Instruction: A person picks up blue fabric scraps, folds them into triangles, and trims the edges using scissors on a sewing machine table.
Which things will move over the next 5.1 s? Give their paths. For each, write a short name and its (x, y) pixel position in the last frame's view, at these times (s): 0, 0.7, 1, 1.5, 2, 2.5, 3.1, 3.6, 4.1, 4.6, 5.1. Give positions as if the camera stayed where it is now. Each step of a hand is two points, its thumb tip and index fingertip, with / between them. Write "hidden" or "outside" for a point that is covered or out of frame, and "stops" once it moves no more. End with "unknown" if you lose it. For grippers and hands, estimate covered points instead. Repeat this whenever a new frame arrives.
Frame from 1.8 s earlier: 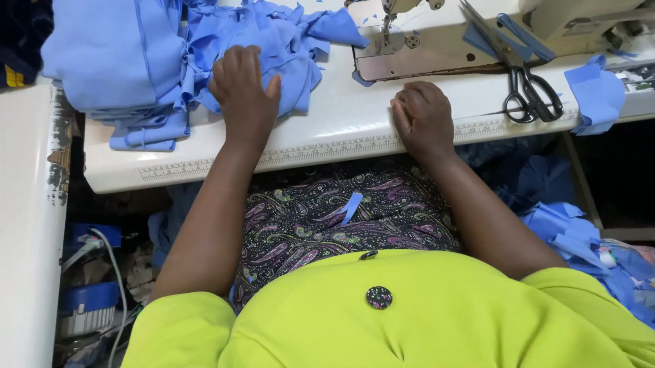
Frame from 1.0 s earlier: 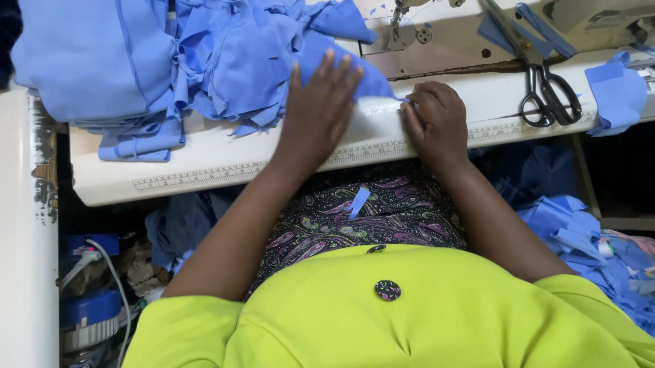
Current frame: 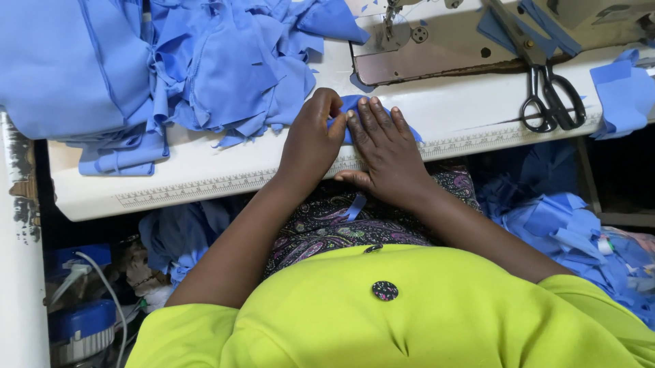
blue fabric triangle: hidden hidden hidden hidden hidden hidden (226, 76) (399, 173) (388, 113) (388, 112) (373, 111)
left hand: (348, 115)/(338, 108) (332, 124)/(320, 123) (328, 126)/(317, 126) (216, 229)/(203, 233) (273, 199)/(270, 210) (382, 166)/(356, 116) (222, 99)/(225, 106) (394, 147)/(391, 137) (365, 90)/(355, 93) (414, 140)/(405, 93) (401, 160)/(390, 97)
right hand: (336, 178)/(350, 114) (344, 187)/(352, 120) (357, 186)/(363, 122) (363, 182)/(361, 123) (343, 182)/(360, 106) (391, 180)/(402, 113) (420, 142)/(423, 110) (395, 184)/(387, 163) (435, 108)/(442, 109) (432, 107)/(442, 107) (395, 157)/(408, 107)

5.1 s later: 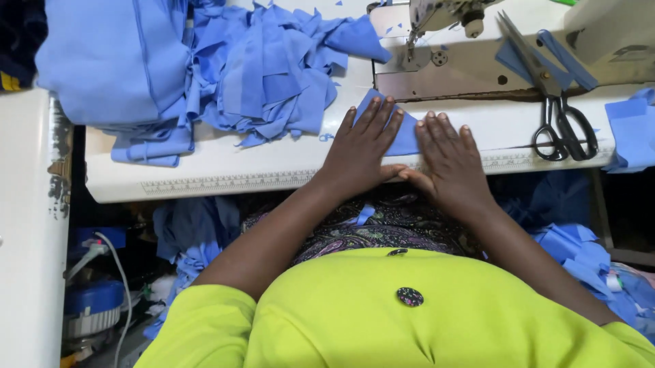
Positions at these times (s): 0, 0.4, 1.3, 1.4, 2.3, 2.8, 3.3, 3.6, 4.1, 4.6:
blue fabric triangle: hidden (246, 58) (412, 172) (410, 163) (398, 117) (403, 124) (385, 118) (385, 118) (385, 118) hidden
blue fabric triangle: hidden hidden hidden hidden hidden hidden hidden (268, 30) (396, 173) (407, 99)
left hand: (407, 175)/(402, 114) (258, 93)/(236, 94) (395, 164)/(400, 159) (395, 149)/(397, 145) (377, 109)/(368, 85) (415, 156)/(405, 104) (371, 127)/(369, 103) (254, 48)/(260, 49) (396, 170)/(386, 141) (364, 91)/(363, 103)
right hand: (401, 171)/(419, 125) (436, 151)/(441, 124) (423, 169)/(423, 169) (414, 182)/(419, 166) (429, 134)/(445, 150) (457, 138)/(477, 148) (415, 158)/(427, 120) (435, 152)/(436, 131) (397, 165)/(391, 161) (441, 122)/(436, 121)

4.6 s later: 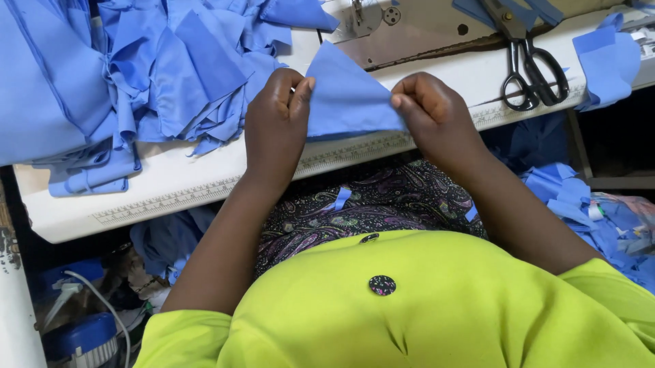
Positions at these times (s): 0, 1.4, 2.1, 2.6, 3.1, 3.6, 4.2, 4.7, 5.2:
blue fabric triangle: (343, 97) (318, 108) (318, 108) hidden hidden hidden hidden hidden hidden
blue fabric triangle: hidden hidden (330, 149) (342, 113) (340, 106) (335, 109) stops
blue fabric triangle: (203, 61) (203, 61) (203, 61) (203, 61) (203, 61) (203, 61) (203, 61) (188, 62) (191, 62)
left hand: (307, 82)/(309, 94) (302, 113)/(307, 94) (328, 128)/(335, 129) (313, 92)/(314, 102) (313, 90)/(304, 88) (369, 124)/(358, 78) (219, 93)/(212, 82) (184, 73)/(191, 67) (198, 112)/(188, 92)
right hand: (398, 99)/(393, 99) (379, 135)/(378, 92) (334, 181)/(328, 120) (399, 122)/(393, 121) (382, 107)/(398, 97) (402, 99)/(405, 77) (385, 132)/(386, 103) (380, 142)/(376, 120) (378, 149)/(374, 129)

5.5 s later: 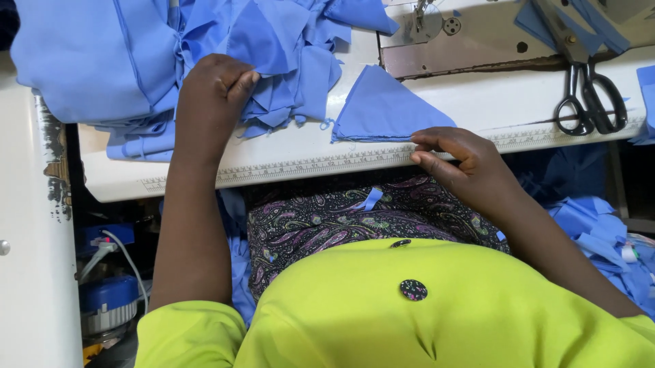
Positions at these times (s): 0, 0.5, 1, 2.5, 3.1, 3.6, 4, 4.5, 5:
black-handled scissors: (576, 56) (576, 56) (576, 56) (576, 56) (576, 56) (585, 86) (568, 147) (525, 189) (491, 159)
blue fabric triangle: (254, 43) (195, 22) (223, 21) (394, 107) (401, 108) (395, 111) (395, 111) (395, 111) (389, 104)
left hand: (255, 76)/(257, 77) (202, 31)/(205, 50) (247, 45)/(257, 59) (366, 97)/(360, 102) (416, 136)/(410, 88) (416, 138)/(410, 90) (410, 143)/(406, 125) (398, 159)/(418, 138) (398, 162)/(419, 141)
right hand: (418, 161)/(413, 141) (411, 165)/(406, 148) (412, 147)/(408, 124) (426, 122)/(438, 120) (436, 124)/(447, 116) (573, 144)/(580, 110) (549, 195)/(570, 198) (511, 246)/(564, 247) (478, 217)/(525, 208)

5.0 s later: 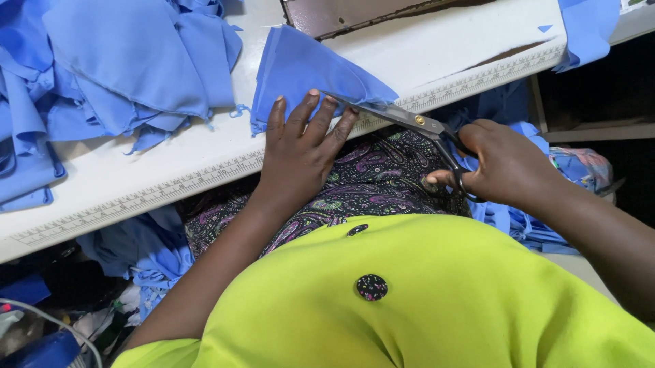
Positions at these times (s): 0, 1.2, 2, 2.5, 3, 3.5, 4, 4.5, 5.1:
black-handled scissors: (434, 129) (402, 130) (395, 142) (392, 151) (391, 152) (431, 140) (545, 137) outside (568, 149)
blue fabric triangle: (309, 76) (313, 84) (314, 78) (294, 75) stops
left hand: (335, 141)/(353, 114) (324, 145)/(336, 114) (317, 127)/(323, 109) (425, 189)/(404, 205) (403, 198)/(395, 206) (414, 209)/(384, 212) (510, 158)/(484, 171) outside (403, 72)/(395, 63)
right hand: (428, 182)/(472, 163) (413, 169)/(457, 165) (425, 193)/(420, 187) (399, 173)/(397, 180) (401, 161)/(407, 184) (437, 142)/(434, 150) (493, 210)/(464, 175) (569, 211)/(576, 208) (531, 202)/(492, 180)

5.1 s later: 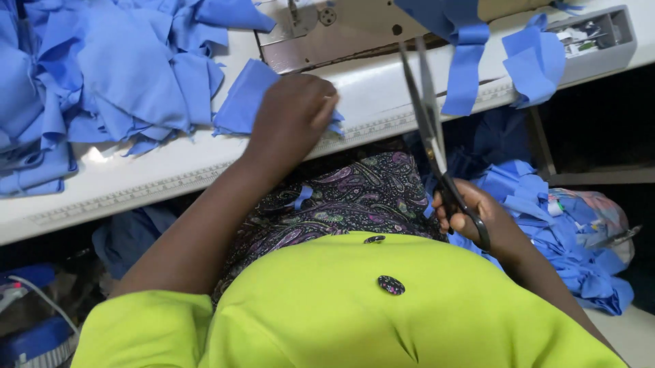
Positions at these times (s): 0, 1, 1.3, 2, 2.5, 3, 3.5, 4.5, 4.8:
black-handled scissors: (438, 164) (341, 142) (341, 148) (317, 137) (306, 132) (331, 125) (380, 176) (354, 164) (352, 162)
blue fabric triangle: (254, 100) (261, 102) (258, 101) (260, 112) (258, 116) (253, 115) (269, 112) (283, 121) (280, 120)
blue fabric strip with a frayed end: hidden hidden hidden hidden (273, 98) (298, 82) (354, 105) stops
left hand: (338, 103)/(334, 95) (273, 155)/(275, 124) (272, 155)/(272, 125) (270, 164)/(275, 134) (270, 164)/(274, 138) (271, 146)/(273, 127) (270, 155)/(269, 135) (272, 166)/(277, 141) (271, 162)/(277, 141)
right hand: (451, 221)/(432, 204) (337, 196)/(375, 175) (350, 180)/(369, 186) (314, 174)/(335, 178) (301, 181)/(338, 171) (330, 168)/(355, 183) (381, 222)/(406, 218) (349, 201)/(383, 201) (344, 205)/(376, 202)

